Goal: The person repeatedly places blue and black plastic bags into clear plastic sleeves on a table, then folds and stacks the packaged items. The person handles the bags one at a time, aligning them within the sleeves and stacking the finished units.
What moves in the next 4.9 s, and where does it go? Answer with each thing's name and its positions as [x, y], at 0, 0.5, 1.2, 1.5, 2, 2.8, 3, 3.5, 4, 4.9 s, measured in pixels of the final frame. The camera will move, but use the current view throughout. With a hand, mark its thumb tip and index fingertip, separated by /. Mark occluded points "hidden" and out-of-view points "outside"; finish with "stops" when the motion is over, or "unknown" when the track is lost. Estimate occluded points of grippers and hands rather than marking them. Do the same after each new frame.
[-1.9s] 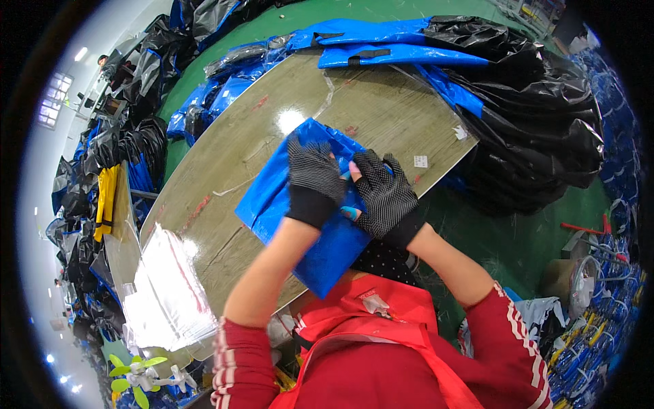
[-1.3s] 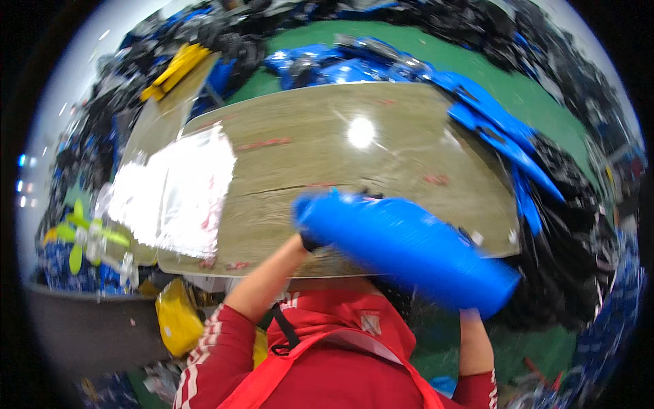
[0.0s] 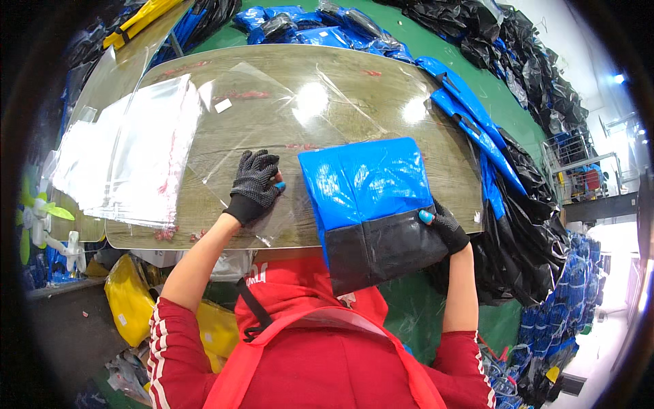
folded blue and black bag: [373, 212] [377, 215] [377, 223] [378, 223] [378, 224] [300, 255] [301, 255] [297, 251] [314, 259] [320, 259]
clear plastic sleeve: [255, 143] [256, 145] [257, 145] [257, 146] [257, 146] [276, 157] [291, 151] [306, 147] [332, 172] [322, 226]
left hand: [281, 188]/[275, 175] [278, 176]/[274, 169] [282, 180]/[278, 173] [282, 176]/[277, 172] [283, 176]/[277, 172] [273, 216]/[272, 210] [274, 217]/[277, 210] [241, 185]/[230, 176] [277, 220]/[268, 195] [269, 318]/[271, 303]
right hand: [424, 212]/[418, 192] [424, 215]/[419, 195] [425, 223]/[417, 206] [423, 222]/[417, 206] [423, 222]/[418, 207] [357, 199]/[350, 198] [353, 188]/[342, 191] [356, 209]/[361, 216] [369, 236]/[365, 220] [353, 327]/[352, 297]

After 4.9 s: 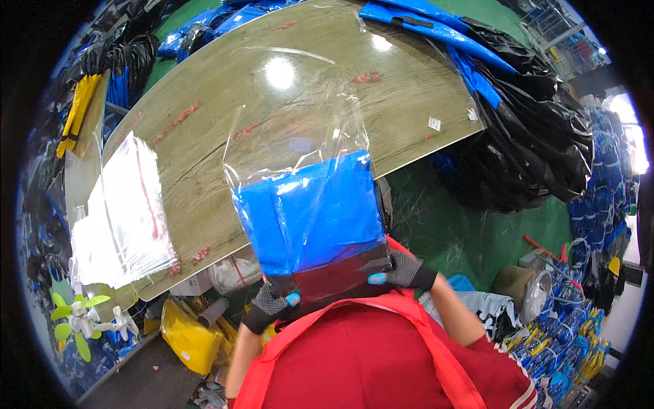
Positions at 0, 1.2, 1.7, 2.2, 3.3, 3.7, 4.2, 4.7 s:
folded blue and black bag: [317, 227] [284, 142] [282, 86] [239, 41] [313, 212] [312, 213] [316, 211] [314, 207]
clear plastic sleeve: [305, 194] [284, 142] [282, 86] [230, 28] [307, 185] [307, 190] [311, 189] [315, 204]
left hand: [292, 304]/[290, 287] [246, 184]/[196, 110] [155, 92]/[168, 75] [74, 106]/[91, 86] [216, 130]/[233, 121] [231, 132]/[243, 126] [207, 128]/[225, 125] [219, 215]/[231, 208]
right hand: [371, 286]/[365, 253] [355, 175]/[364, 80] [403, 44]/[398, 29] outside [283, 35]/[285, 34] [255, 116]/[248, 109] outside [406, 161]/[386, 149]

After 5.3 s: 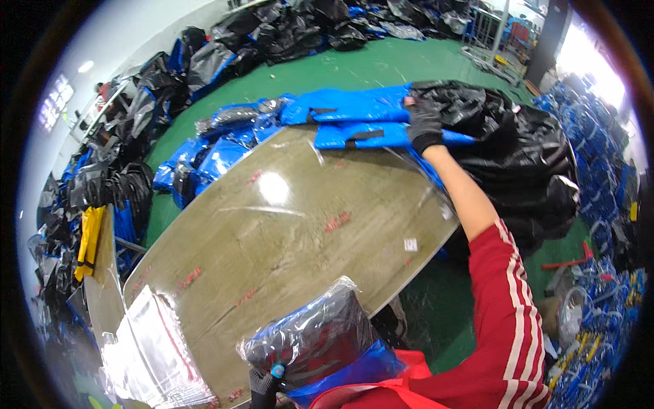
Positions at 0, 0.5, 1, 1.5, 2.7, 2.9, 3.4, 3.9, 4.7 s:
blue and black bag with strap handles: [434, 135] [375, 204] [329, 284] [296, 288] [271, 276] [299, 298] [283, 296] [302, 304] [317, 288]
left hand: [276, 368]/[268, 346] [184, 233]/[213, 225] [186, 359]/[186, 347] [202, 388]/[184, 383] [313, 256]/[303, 227] [312, 251]/[304, 227] [311, 317]/[298, 297] [295, 287]/[276, 243] [296, 258]/[286, 226]
right hand: [408, 120]/[408, 105] [473, 312]/[467, 291] [448, 176]/[458, 176] [447, 192]/[452, 191] [295, 186]/[265, 161] [404, 282]/[375, 281] [405, 280]/[374, 285] [404, 283]/[391, 267] [380, 228]/[373, 203]

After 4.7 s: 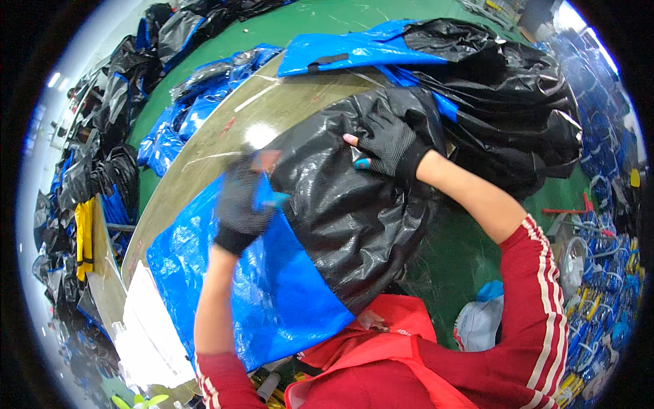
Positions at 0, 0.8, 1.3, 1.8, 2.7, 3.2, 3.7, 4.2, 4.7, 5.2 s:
blue and black bag with strap handles: [301, 230] [331, 239] [320, 254] [300, 277] [308, 248] [307, 244] [264, 282] [268, 286] [289, 283] [274, 294]
left hand: [276, 200]/[262, 168] [380, 226]/[390, 195] [322, 275]/[320, 249] [230, 379]/[234, 376] [276, 252]/[255, 217] [373, 212]/[332, 174] [330, 207]/[341, 182] [254, 248]/[243, 225] [227, 328]/[198, 313] [210, 366]/[217, 350]
right hand: [365, 160]/[355, 134] [421, 240]/[425, 232] [348, 173]/[356, 165] [358, 161]/[359, 151] [353, 170]/[362, 159] [420, 147]/[430, 127] [338, 241]/[309, 219] [327, 280]/[304, 252] [288, 278]/[265, 250] [276, 293]/[255, 270]

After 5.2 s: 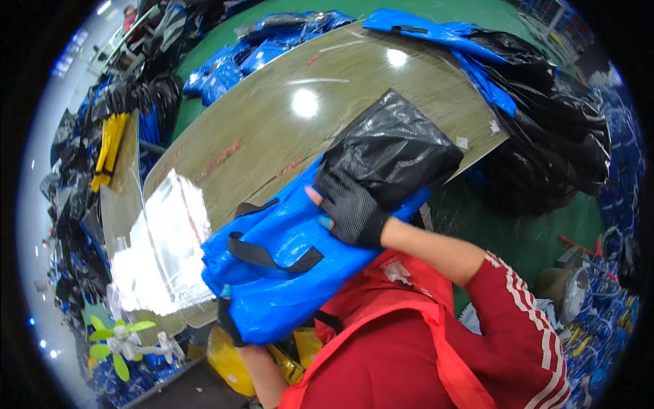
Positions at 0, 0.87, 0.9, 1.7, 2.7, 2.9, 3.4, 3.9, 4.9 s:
blue and black bag with strap handles: [322, 220] [395, 174] [401, 172] [395, 145] [373, 171] [379, 167] [391, 187] [394, 192] [339, 261]
clear plastic sleeve: hidden hidden hidden hidden [173, 252] [225, 217] [267, 206] [266, 207] [287, 175]
left hand: [226, 286]/[236, 273] [441, 140]/[428, 129] [435, 139]/[427, 126] [336, 195]/[339, 182] [185, 222]/[185, 224] [255, 213]/[252, 210] [295, 209]/[289, 208] [282, 206]/[282, 204] [289, 248]/[278, 230]
right hand: [324, 220]/[311, 191] [418, 241]/[409, 213] [421, 218]/[422, 186] [443, 176]/[438, 165] [425, 175]/[415, 172] [434, 170]/[421, 164] [437, 162]/[423, 157] [437, 162]/[427, 158] [374, 182]/[368, 183]

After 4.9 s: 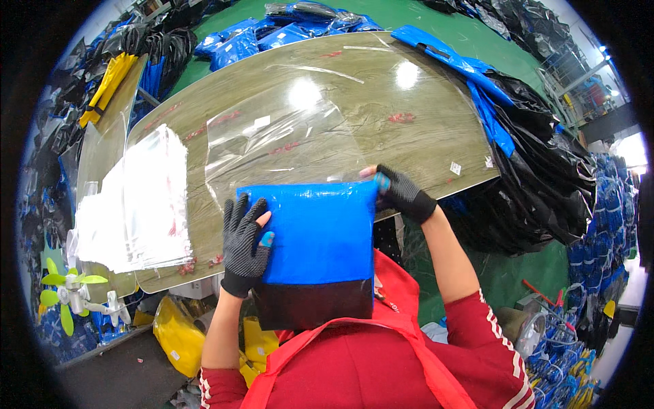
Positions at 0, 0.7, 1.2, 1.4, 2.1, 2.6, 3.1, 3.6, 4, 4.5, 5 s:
blue and black bag with strap handles: [312, 254] [316, 247] [319, 246] [328, 252] [354, 254] [350, 255] [354, 258] [346, 259] [342, 258] [333, 158] [381, 146]
clear plastic sleeve: [281, 153] [297, 150] [311, 155] [318, 186] [352, 184] [348, 207] [348, 213] [331, 214] [331, 222] [315, 140] [373, 150]
left hand: [264, 228]/[257, 207] [261, 208]/[255, 190] [270, 224]/[268, 210] [287, 267]/[275, 234] [304, 222]/[300, 205] [306, 294]/[310, 279] [320, 323]/[309, 292] [303, 276]/[296, 242] [307, 290]/[304, 265] [324, 246]/[321, 242] [297, 176]/[293, 129]
right hand: [366, 182]/[358, 183] [365, 177]/[374, 181] [397, 203]/[388, 199] [372, 235]/[368, 213] [406, 212]/[395, 215] [396, 265]/[390, 258] [391, 302]/[389, 279] [392, 251]/[387, 225] [391, 264]/[384, 232] [391, 254]/[400, 185] [419, 169]/[465, 108]

